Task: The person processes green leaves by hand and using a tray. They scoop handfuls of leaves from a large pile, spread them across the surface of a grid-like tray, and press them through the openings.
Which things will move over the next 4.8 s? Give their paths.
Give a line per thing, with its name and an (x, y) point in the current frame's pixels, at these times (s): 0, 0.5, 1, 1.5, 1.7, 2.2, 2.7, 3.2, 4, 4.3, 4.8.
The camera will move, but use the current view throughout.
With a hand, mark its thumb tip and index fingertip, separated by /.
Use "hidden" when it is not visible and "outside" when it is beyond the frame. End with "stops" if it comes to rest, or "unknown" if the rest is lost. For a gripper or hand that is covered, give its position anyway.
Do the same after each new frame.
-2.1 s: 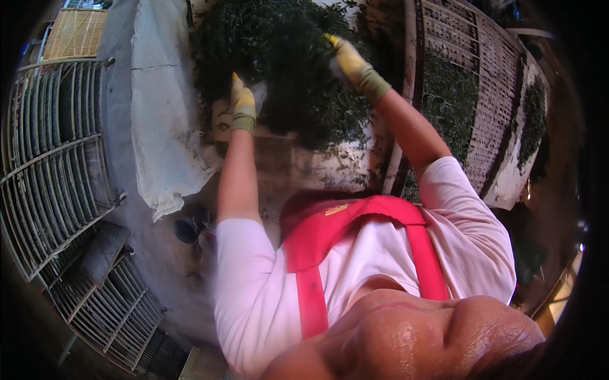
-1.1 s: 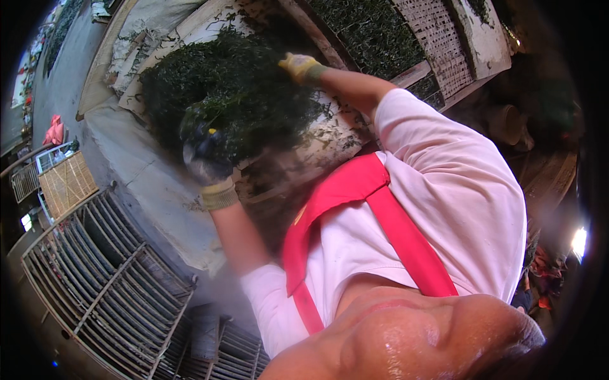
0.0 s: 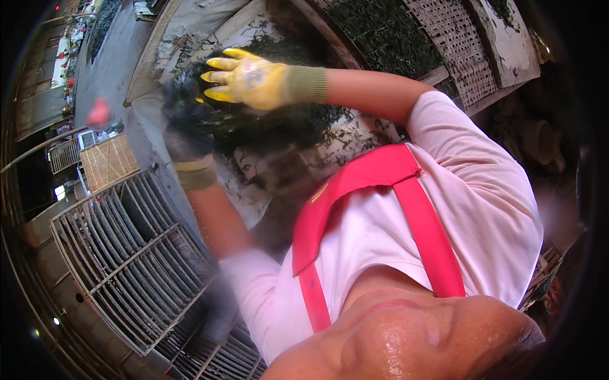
bunch of green leaf strands: (224, 109) (221, 87) (262, 71) (291, 28) (272, 65) outside outside outside outside outside outside
left hand: (167, 103)/(177, 80) (164, 77)/(169, 53) (238, 66)/(245, 51) (288, 115)/(294, 111) (246, 53)/(251, 44) (292, 101)/(289, 98) outside outside (341, 19)/outside (379, 3)/outside (384, 2)/outside
right hand: (246, 96)/(215, 91) (251, 82)/(218, 67) (301, 87)/(278, 61) outside (283, 45)/(256, 34) unknown

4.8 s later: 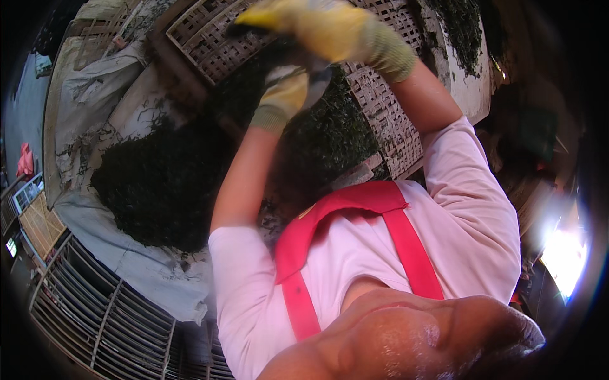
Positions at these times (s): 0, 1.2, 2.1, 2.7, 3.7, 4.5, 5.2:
bunch of green leaf strands: (276, 71) (238, 97) (282, 58) (263, 79) (269, 73) (280, 71) hidden
left hand: (315, 75)/(304, 55) (234, 130)/(217, 114) (287, 94)/(275, 71) (257, 128)/(248, 105) (243, 99)/(242, 82) (275, 86)/(273, 71) (174, 228)/(167, 230)
right hand: (284, 52)/(246, 28) (261, 95)/(230, 88) (303, 41)/(282, 27) (274, 103)/(245, 79) (306, 58)/(277, 51) (308, 78)/(291, 48) (217, 165)/(183, 164)

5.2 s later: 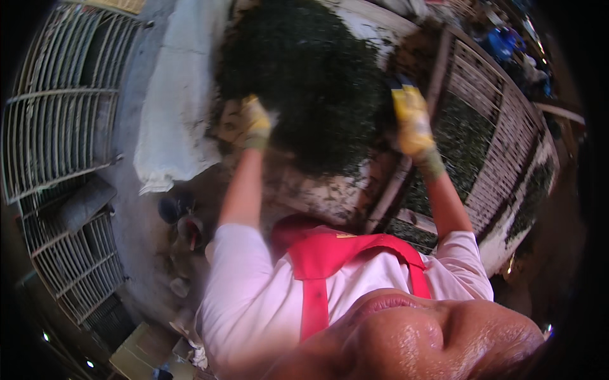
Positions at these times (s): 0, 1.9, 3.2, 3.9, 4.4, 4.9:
bunch of green leaf strands: hidden (358, 21) (408, 112) hidden (530, 129) (470, 105)
left hand: (265, 95)/(255, 87) outside (407, 76)/(415, 75) (475, 136)/(482, 118) (515, 119)/(514, 118) (434, 80)/(439, 78)
right hand: (399, 116)/(395, 85) (350, 88)/(343, 52) (420, 113)/(414, 94) unknown

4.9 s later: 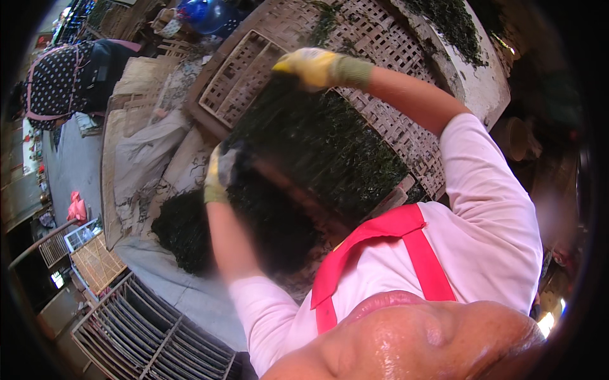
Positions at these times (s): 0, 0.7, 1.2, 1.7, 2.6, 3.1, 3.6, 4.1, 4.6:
bunch of green leaf strands: (271, 104) (285, 86) (280, 92) (276, 106) (277, 101) (292, 80) (262, 105) (248, 129) (232, 144)
small handful of leaf scraps: hidden (437, 2) outside (273, 31) hidden hidden hidden hidden hidden
left hand: (239, 150)/(239, 138) (259, 132)/(251, 116) (253, 129)/(250, 116) (312, 143)/(300, 123) (264, 136)/(261, 116) (305, 90)/(299, 75) (238, 149)/(236, 134) (253, 158)/(243, 145) (232, 168)/(232, 150)
right hand: (301, 78)/(278, 68) (439, 13)/outside unknown

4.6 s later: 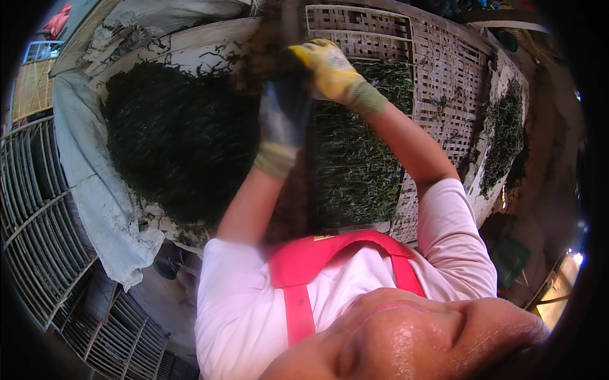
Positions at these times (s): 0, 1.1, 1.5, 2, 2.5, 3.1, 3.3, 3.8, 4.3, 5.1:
bunch of green leaf strands: (295, 68) (361, 77) (362, 79) (344, 73) (358, 77) (373, 79) (368, 76) (363, 79) (359, 76) hidden
left hand: (270, 88)/(288, 74) (330, 96)/(337, 77) (329, 102)/(339, 81) (306, 86)/(302, 63) (328, 92)/(334, 75) (324, 82)/(338, 71) (322, 88)/(334, 65) (330, 80)/(339, 58) (338, 98)/(348, 73) (179, 200)/(155, 200)
right hand: (306, 77)/(288, 51) (405, 94)/(391, 65) (396, 81)/(386, 60) (374, 79)/(368, 49) (397, 87)/(391, 62) (446, 115)/(447, 105) (465, 100)/(466, 79) (382, 98)/(368, 71) (379, 99)/(383, 67) (328, 111)/(326, 79)

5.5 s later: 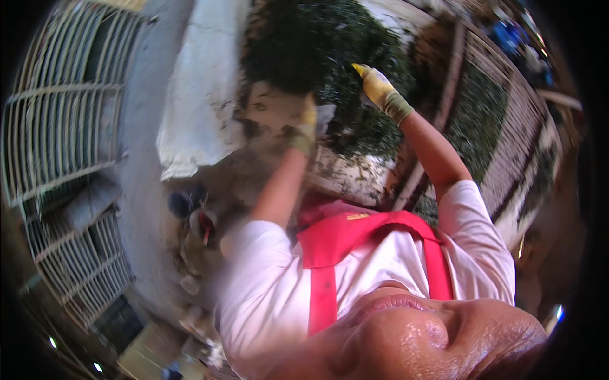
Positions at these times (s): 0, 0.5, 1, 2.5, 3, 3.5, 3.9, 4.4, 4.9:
bunch of green leaf strands: (333, 90) (353, 87) (366, 54) (392, 45) outside (347, 40) (334, 71) (358, 67) (345, 32)
left hand: (312, 92)/(324, 95) (287, 103)/(286, 79) (341, 81)/(351, 71) outside unknown
right hand: (361, 84)/(350, 68) (406, 78)/(392, 59) (440, 21)/outside (382, 123)/(375, 98) (373, 113)/(363, 86) (393, 74)/(391, 52) (346, 129)/(363, 112) (399, 61)/(419, 52) (379, 52)/(368, 41)

